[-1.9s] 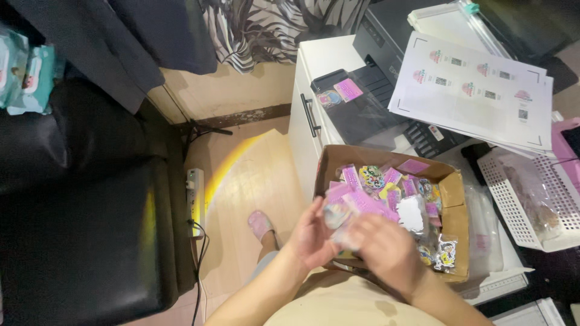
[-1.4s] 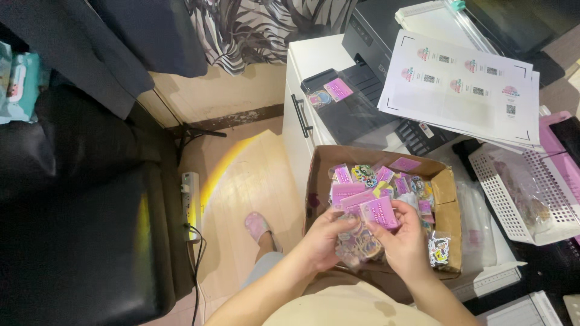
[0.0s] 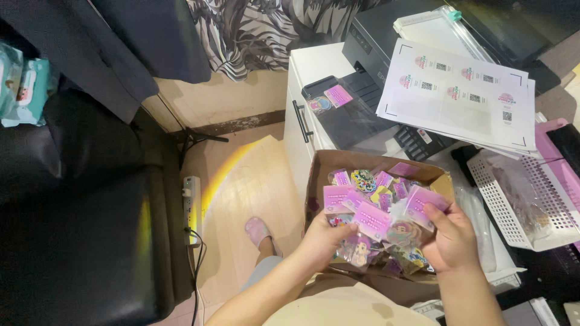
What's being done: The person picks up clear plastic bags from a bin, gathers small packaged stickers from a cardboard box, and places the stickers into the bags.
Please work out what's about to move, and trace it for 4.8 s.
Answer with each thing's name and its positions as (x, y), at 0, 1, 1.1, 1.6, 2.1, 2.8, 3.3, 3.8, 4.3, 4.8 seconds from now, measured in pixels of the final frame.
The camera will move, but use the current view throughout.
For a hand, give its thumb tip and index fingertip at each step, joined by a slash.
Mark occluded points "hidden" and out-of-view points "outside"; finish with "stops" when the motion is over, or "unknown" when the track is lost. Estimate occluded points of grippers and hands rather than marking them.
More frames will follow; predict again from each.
stack of pink-topped sticker packets: (361, 228) (370, 230) (369, 230) (306, 234) (315, 234) (337, 226) (308, 227) (322, 231) (338, 227) (338, 234)
pink-topped clear sticker packet: hidden hidden hidden hidden hidden hidden hidden hidden (353, 238) (363, 216)
left hand: (359, 230)/(356, 214) (361, 244)/(369, 230) (356, 230)/(369, 222) (300, 229)/(331, 227) (315, 241)/(327, 240) (345, 217)/(344, 209) (297, 229)/(325, 216) (322, 219)/(325, 222) (315, 209)/(349, 217) (344, 220)/(362, 221)
right hand: (425, 213)/(432, 206) (384, 214)/(389, 206) (385, 215)/(389, 203) (365, 237)/(357, 221) (372, 227)/(369, 221) (349, 216)/(350, 200) (345, 245)/(339, 220) (390, 204)/(392, 198) (361, 258)/(361, 252) (360, 239)/(383, 204)

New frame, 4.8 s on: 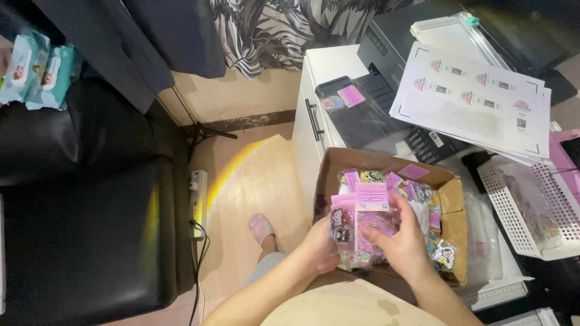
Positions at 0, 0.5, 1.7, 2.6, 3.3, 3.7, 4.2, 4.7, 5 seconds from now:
stack of pink-topped sticker packets: (347, 228) (331, 211) (296, 212) (323, 223) (346, 215) (343, 220) (344, 219) (327, 218) (314, 214)
Pokemon sticker packet: hidden hidden hidden hidden (349, 232) (359, 225) (365, 227) (433, 221) (426, 219)
pink-topped clear sticker packet: (372, 213) (419, 203) hidden hidden hidden hidden hidden hidden hidden
left hand: (354, 214)/(372, 217) (325, 216)/(333, 191) (291, 212)/(302, 209) (321, 229)/(326, 213) (335, 202)/(366, 215) (323, 201)/(360, 205) (356, 231)/(351, 210) (329, 221)/(330, 209) (313, 217)/(315, 205)
right hand: (368, 235)/(392, 201) (429, 213)/(428, 212) (392, 239)/(389, 231) (411, 195)/(413, 192) (357, 257)/(354, 250) (394, 239)/(394, 233) (383, 235)/(392, 215) (441, 224)/(446, 210) (416, 236)/(418, 225)

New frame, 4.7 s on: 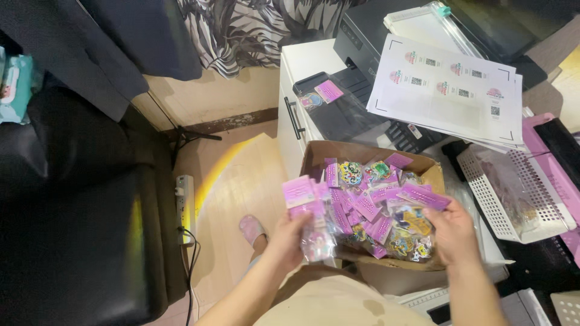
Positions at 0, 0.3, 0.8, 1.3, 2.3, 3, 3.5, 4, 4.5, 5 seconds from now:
stack of pink-topped sticker packets: (310, 217) (297, 215) (293, 218) (302, 217) (259, 219) (268, 216) (272, 214) (284, 218) (313, 221) (324, 233)
left hand: (312, 220)/(313, 208) (296, 218)/(298, 205) (292, 225)/(291, 212) (303, 225)/(303, 207) (259, 226)/(266, 211) (269, 224)/(269, 209) (273, 221)/(278, 211) (280, 224)/(290, 214) (312, 244)/(326, 225) (322, 236)/(335, 229)
right hand: (423, 215)/(428, 200) (400, 229)/(402, 217) (404, 224)/(404, 214) (412, 204)/(415, 183) (338, 250)/(328, 204) (404, 198)/(402, 183) (402, 205)/(410, 193) (359, 235)/(353, 217) (389, 199)/(388, 193) (383, 220)/(383, 213)

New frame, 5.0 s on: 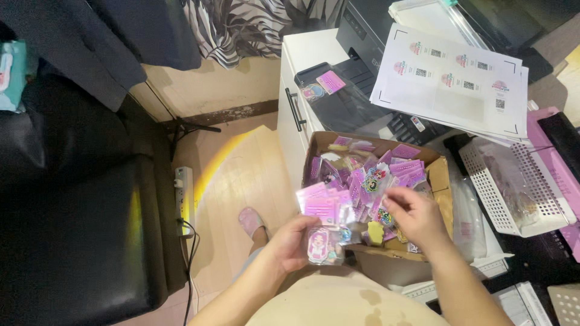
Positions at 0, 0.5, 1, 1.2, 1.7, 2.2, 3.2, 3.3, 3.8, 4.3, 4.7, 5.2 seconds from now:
stack of pink-topped sticker packets: (324, 225) (314, 217) (320, 212) (312, 214) (314, 214) (288, 214) (324, 203) (323, 202) (332, 225) (337, 230) (336, 217) (333, 217)
left hand: (322, 227)/(335, 221) (311, 217)/(321, 214) (328, 215)/(329, 206) (317, 218)/(320, 204) (318, 215)/(317, 203) (291, 221)/(290, 203) (307, 189)/(337, 189) (317, 194)/(333, 186) (342, 230)/(344, 214) (341, 227)/(341, 213) (337, 208)/(335, 196) (327, 202)/(345, 203)
right hand: (384, 212)/(384, 206) (372, 222)/(370, 218) (335, 239)/(341, 207) (346, 232)/(349, 201) (327, 235)/(334, 198) (347, 163)/(330, 148) (369, 214)/(364, 212) (349, 236)/(335, 229) (338, 204)/(330, 193) (346, 203)/(337, 200) (360, 194)/(341, 185) (361, 210)/(360, 215)

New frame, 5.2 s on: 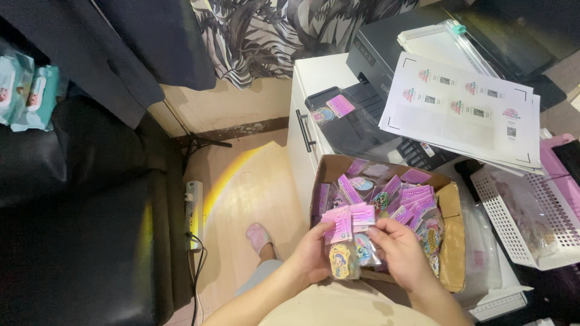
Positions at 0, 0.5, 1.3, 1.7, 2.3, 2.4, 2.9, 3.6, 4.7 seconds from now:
stack of pink-topped sticker packets: (343, 242) (341, 242) (353, 247) (405, 225) (417, 223) (408, 219) (380, 235) (380, 209) (361, 199)
clear plastic bag: (350, 131) (350, 131) (350, 131) (350, 131) (379, 146) (372, 159) (365, 179) (358, 189) (356, 195)
pink-topped packet with blue sticker: (333, 110) (333, 110) (333, 110) (333, 110) (349, 129) (352, 140) (353, 145) (346, 157) (336, 164)
wide pink-topped cartoon sticker packet: (364, 232) (373, 231) (407, 228) hidden hidden hidden hidden hidden hidden
left hand: (337, 227)/(355, 228) (341, 234)/(351, 225) (353, 248)/(350, 232) (410, 200)/(391, 195) (363, 170)/(369, 171) (356, 174)/(356, 175) (357, 204)/(364, 201) (393, 257)/(398, 229) (336, 163)/(326, 145)
right hand: (371, 236)/(370, 241) (383, 236)/(381, 221) (361, 236)/(370, 216) (402, 235)/(406, 236) (420, 231)/(415, 220) (411, 227)/(405, 215) (383, 242)/(378, 232) (391, 224)/(376, 218) (366, 215)/(357, 207)

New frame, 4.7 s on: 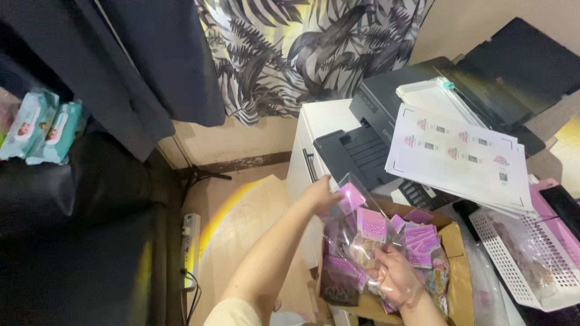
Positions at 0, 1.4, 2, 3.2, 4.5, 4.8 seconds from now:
stack of pink-topped sticker packets: (369, 238) (336, 222) (324, 232) (302, 221) (286, 199) (305, 182)
clear plastic bag: (364, 234) (357, 231) (351, 239) (332, 222) (326, 212) (348, 203)
pink-topped packet with blue sticker: (343, 203) (314, 224) hidden hidden hidden hidden
left hand: (345, 203)/(334, 185) (315, 240)/(315, 213) (316, 246)/(317, 219) (265, 207)/(304, 208) (293, 211)/(289, 198) (298, 190)/(302, 181)
right hand: (375, 254)/(365, 246) (362, 244)/(361, 233) (334, 250)/(328, 244) (313, 220)/(315, 230) (360, 237)/(344, 233) (401, 228)/(382, 228)

